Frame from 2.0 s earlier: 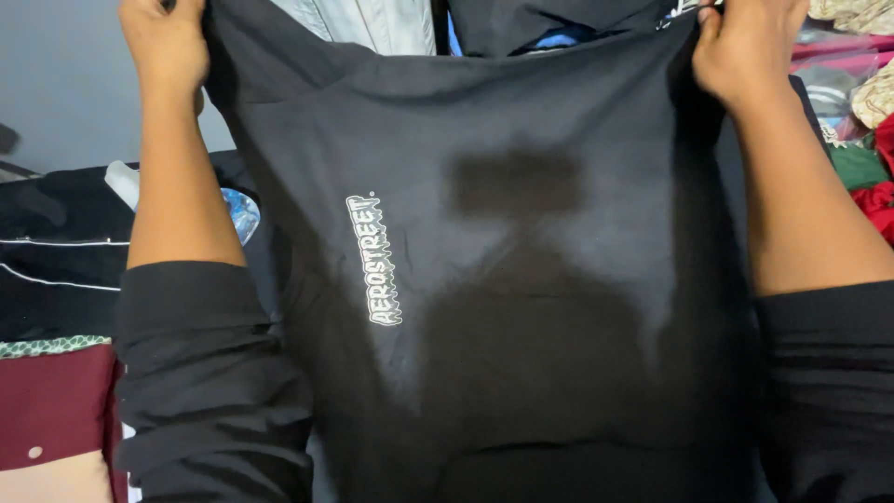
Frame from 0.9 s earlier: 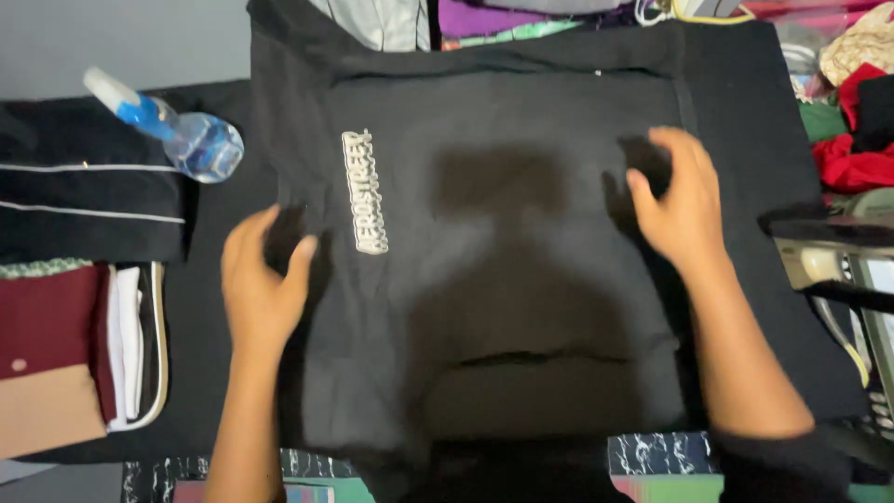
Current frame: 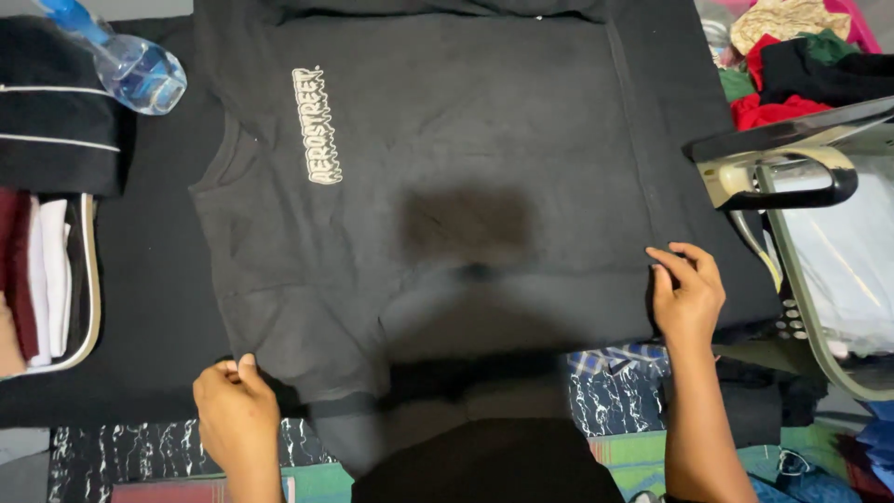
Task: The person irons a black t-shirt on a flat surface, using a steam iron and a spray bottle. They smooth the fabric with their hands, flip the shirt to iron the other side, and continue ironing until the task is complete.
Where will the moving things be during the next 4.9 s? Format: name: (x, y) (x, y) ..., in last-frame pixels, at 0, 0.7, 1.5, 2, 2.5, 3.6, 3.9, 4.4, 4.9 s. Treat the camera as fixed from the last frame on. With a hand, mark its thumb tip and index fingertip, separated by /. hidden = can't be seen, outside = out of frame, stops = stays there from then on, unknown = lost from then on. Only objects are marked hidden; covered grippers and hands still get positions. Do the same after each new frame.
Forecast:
black t-shirt with white logo: (430, 151) (422, 159) (441, 162) (414, 165) (404, 161) (435, 173) (432, 169) (426, 174) (434, 174)
left hand: (247, 362)/(237, 376) (229, 373)/(224, 391) (303, 417)/(258, 431) (345, 407)/(348, 399) (341, 422)/(335, 406) (182, 206)/(178, 229) (223, 234)/(175, 257) (202, 263)/(182, 291) (208, 275)/(181, 303)
right hand: (660, 271)/(654, 252) (681, 277)/(674, 251) (695, 287)/(684, 258) (687, 283)/(682, 267) (681, 291)/(668, 268) (640, 267)/(647, 237) (643, 273)/(657, 238) (641, 281)/(665, 241) (653, 283)/(674, 250)

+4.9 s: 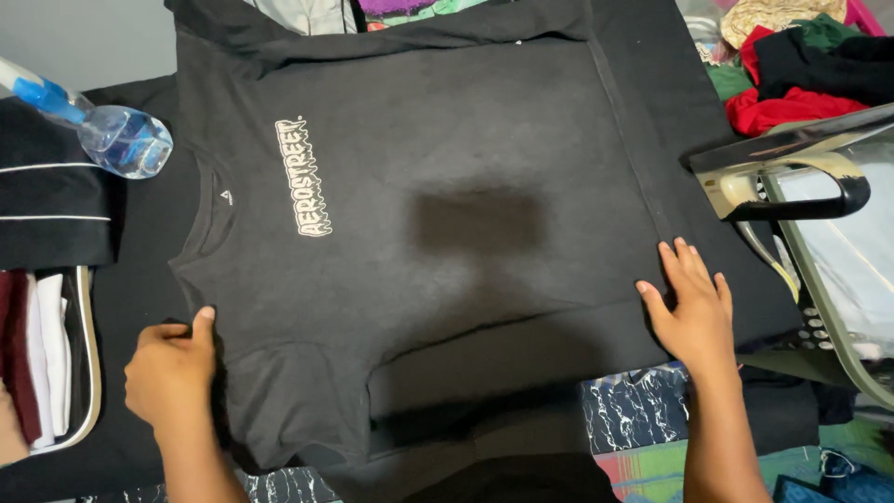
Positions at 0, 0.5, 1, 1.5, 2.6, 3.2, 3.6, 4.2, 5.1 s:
black t-shirt with white logo: (422, 193) (431, 178) stops
steam iron with black handle: (779, 179) (776, 168) (759, 148) (631, 240) (601, 246) (592, 261) (579, 259) (623, 227) (578, 227)
left hand: (206, 310)/(182, 340) (437, 310)/(393, 259) (439, 312)/(397, 257) (445, 323)/(408, 262) (466, 330)/(438, 268) (471, 355)/(452, 293) (471, 340)/(449, 293) (518, 303)/(482, 245) (471, 219)/(443, 173)
right hand: (649, 285)/(668, 250) (806, 198)/(819, 184) (806, 137)/(806, 150) (594, 238)/(650, 231) (572, 251)/(622, 244) (560, 294)/(612, 272) (531, 279)/(581, 262) (580, 214)/(626, 210) (532, 220)/(573, 208)

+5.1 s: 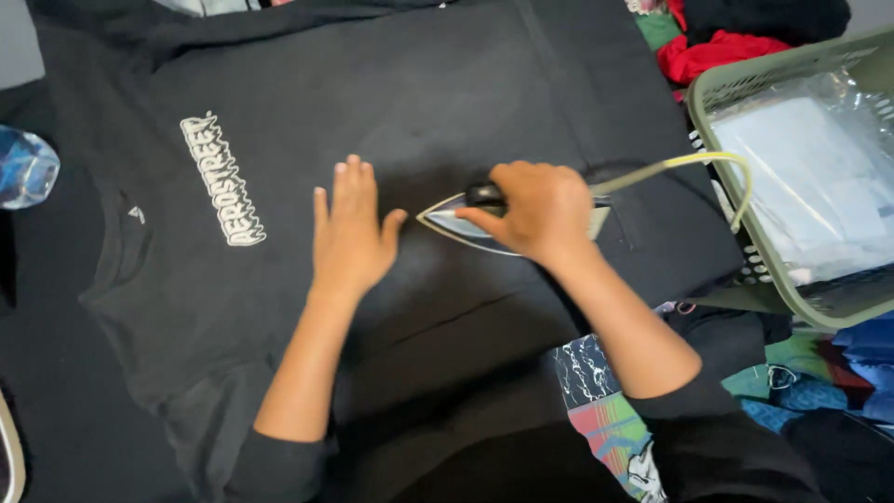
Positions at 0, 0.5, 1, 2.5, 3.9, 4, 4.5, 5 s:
steam iron with black handle: (510, 219) (542, 125) (558, 99) (513, 129) (425, 199) (424, 199) (374, 212) (331, 237)
left hand: (402, 219)/(365, 172) (390, 202)/(338, 153) (336, 201)/(281, 163) (414, 188)/(369, 142) (217, 263)/(160, 230) (204, 269)/(148, 236) (188, 277)/(136, 243) (175, 277)/(136, 246)
right hand: (465, 213)/(505, 195) (490, 83)/(552, 90) (518, 53)/(567, 60) (470, 101)/(513, 97) (389, 205)/(420, 175) (386, 210)/(417, 180) (326, 222)/(360, 189) (281, 259)/(312, 222)

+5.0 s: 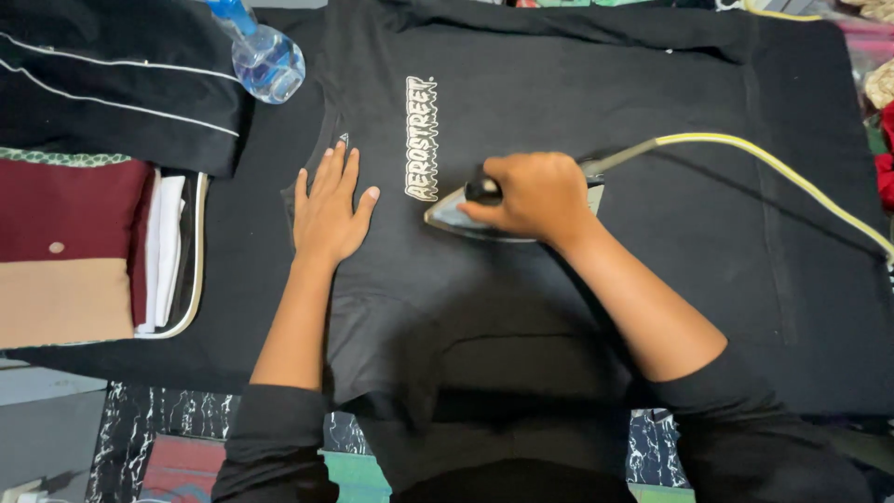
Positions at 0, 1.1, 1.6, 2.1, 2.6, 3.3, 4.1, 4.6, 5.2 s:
steam iron with black handle: (513, 204) (478, 114) (471, 160) (462, 151) (473, 105) (546, 223) (517, 262) (473, 257) (433, 256)
left hand: (373, 190)/(353, 155) (369, 201)/(344, 157) (367, 197)/(344, 159) (357, 196)/(344, 158) (357, 195)/(343, 158) (351, 199)/(336, 163) (361, 240)/(341, 198) (337, 237)/(321, 202) (311, 244)/(285, 216)
right hand: (465, 207)/(503, 186) (428, 82)/(467, 78) (430, 168)/(460, 142) (414, 137)/(454, 124) (423, 69)/(463, 63) (504, 221)/(542, 208) (468, 260)/(505, 245) (421, 257)/(455, 238) (376, 258)/(406, 235)

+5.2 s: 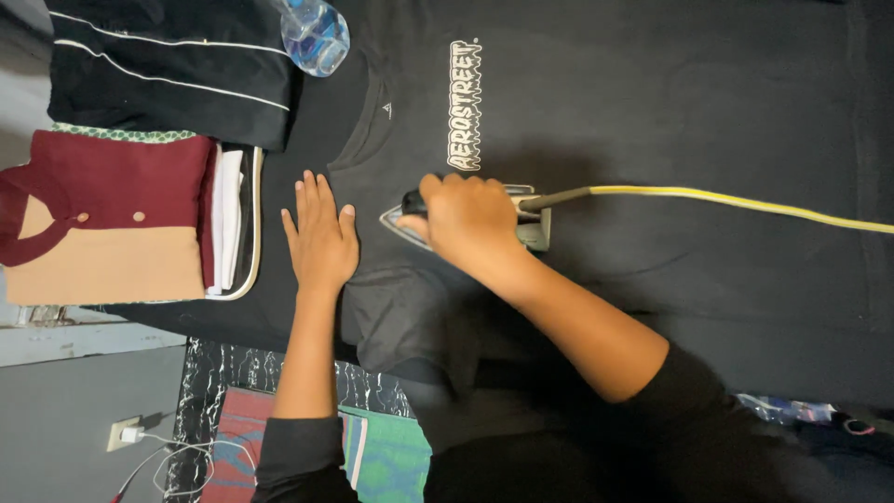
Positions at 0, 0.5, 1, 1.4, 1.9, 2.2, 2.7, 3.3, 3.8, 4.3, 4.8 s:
steam iron with black handle: (468, 219) (437, 218) (412, 203) (490, 220) (576, 248) (581, 258) (673, 261) (703, 257) (683, 268) (655, 247) (771, 152)
left hand: (347, 207)/(321, 179) (352, 245)/(315, 220) (340, 245)/(307, 216) (338, 245)/(332, 216) (341, 246)/(334, 217) (395, 242)/(375, 206) (552, 298)/(518, 233) (549, 311)/(545, 278) (535, 299)/(539, 301) (572, 287)/(572, 282) (638, 265)/(611, 196)
right hand: (410, 221)/(440, 197) (373, 219)/(406, 196) (344, 211)/(377, 186) (440, 225)/(472, 202) (528, 261)/(565, 237) (532, 268)/(568, 244) (625, 274)/(671, 251) (650, 265)/(701, 251) (630, 285)/(676, 267) (597, 236)/(647, 223) (709, 128)/(785, 126)

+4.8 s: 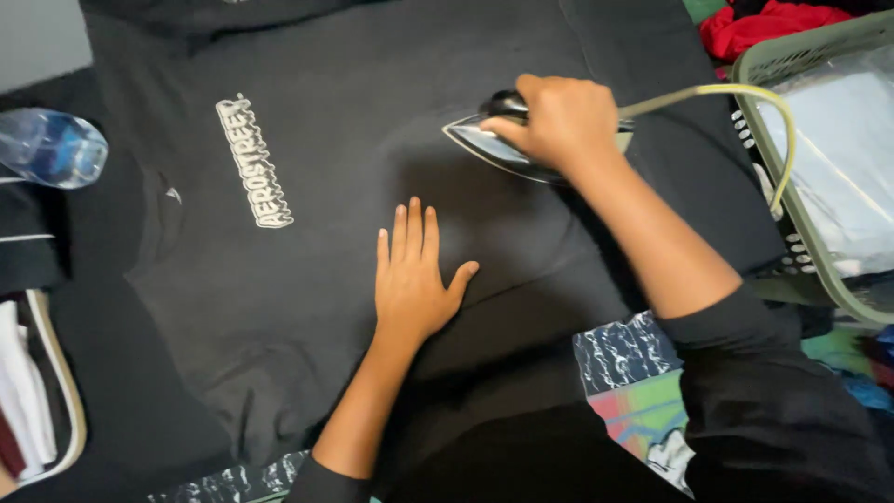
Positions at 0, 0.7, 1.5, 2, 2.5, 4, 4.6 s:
steam iron with black handle: (535, 136) (592, 206) (607, 196) (620, 161) (553, 116) (574, 123) (623, 183)
left hand: (474, 267)/(426, 213) (471, 268)/(430, 210) (468, 270)/(430, 212) (479, 254)/(432, 198) (482, 173)/(442, 125) (447, 155)/(436, 134) (457, 272)/(424, 212)
right hand: (480, 130)/(536, 111) (549, 220)/(593, 200) (561, 192)/(612, 185) (578, 144)/(627, 138) (506, 100)/(558, 89) (534, 124)/(569, 100) (581, 201)/(625, 175)

